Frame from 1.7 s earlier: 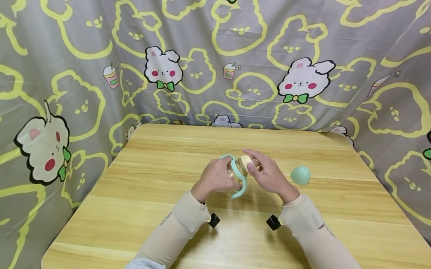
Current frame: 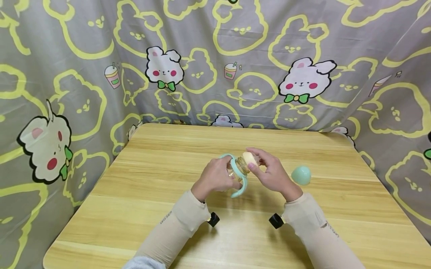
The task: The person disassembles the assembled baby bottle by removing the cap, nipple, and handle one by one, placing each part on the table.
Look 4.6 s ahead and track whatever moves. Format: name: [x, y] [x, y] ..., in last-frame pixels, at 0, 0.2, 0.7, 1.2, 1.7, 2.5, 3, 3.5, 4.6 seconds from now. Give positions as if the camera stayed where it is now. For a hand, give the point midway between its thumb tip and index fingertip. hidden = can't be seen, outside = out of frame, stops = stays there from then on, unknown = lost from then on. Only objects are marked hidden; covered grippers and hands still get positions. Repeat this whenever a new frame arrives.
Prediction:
nipple with cream collar and straw: [249, 158] [251, 158] [253, 157] [257, 154] [262, 151] [266, 148] [267, 146] [269, 144] [273, 139]
right hand: [248, 157] [249, 157] [253, 156] [256, 153] [261, 150] [266, 147] [267, 146] [269, 143] [273, 138]

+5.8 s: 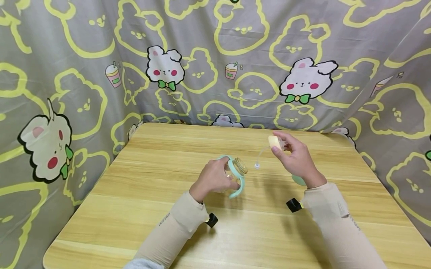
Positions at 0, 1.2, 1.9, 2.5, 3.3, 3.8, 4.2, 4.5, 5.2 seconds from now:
nipple with cream collar and straw: [275, 143] [278, 147] [279, 151] [281, 155] [275, 162] [272, 162] [269, 157] [265, 153] [272, 157]
right hand: [275, 141] [277, 144] [277, 150] [280, 153] [273, 160] [270, 160] [266, 156] [264, 152] [270, 156]

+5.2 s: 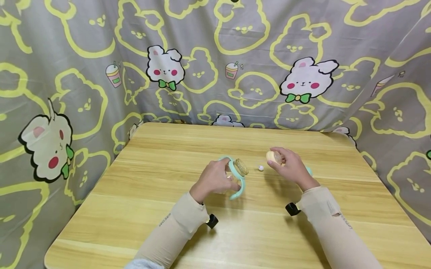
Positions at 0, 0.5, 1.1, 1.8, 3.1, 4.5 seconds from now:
nipple with cream collar and straw: [272, 157] [266, 157] [259, 158] [269, 165] [272, 172] [272, 168]
right hand: [270, 156] [264, 156] [257, 157] [267, 164] [270, 171] [271, 167]

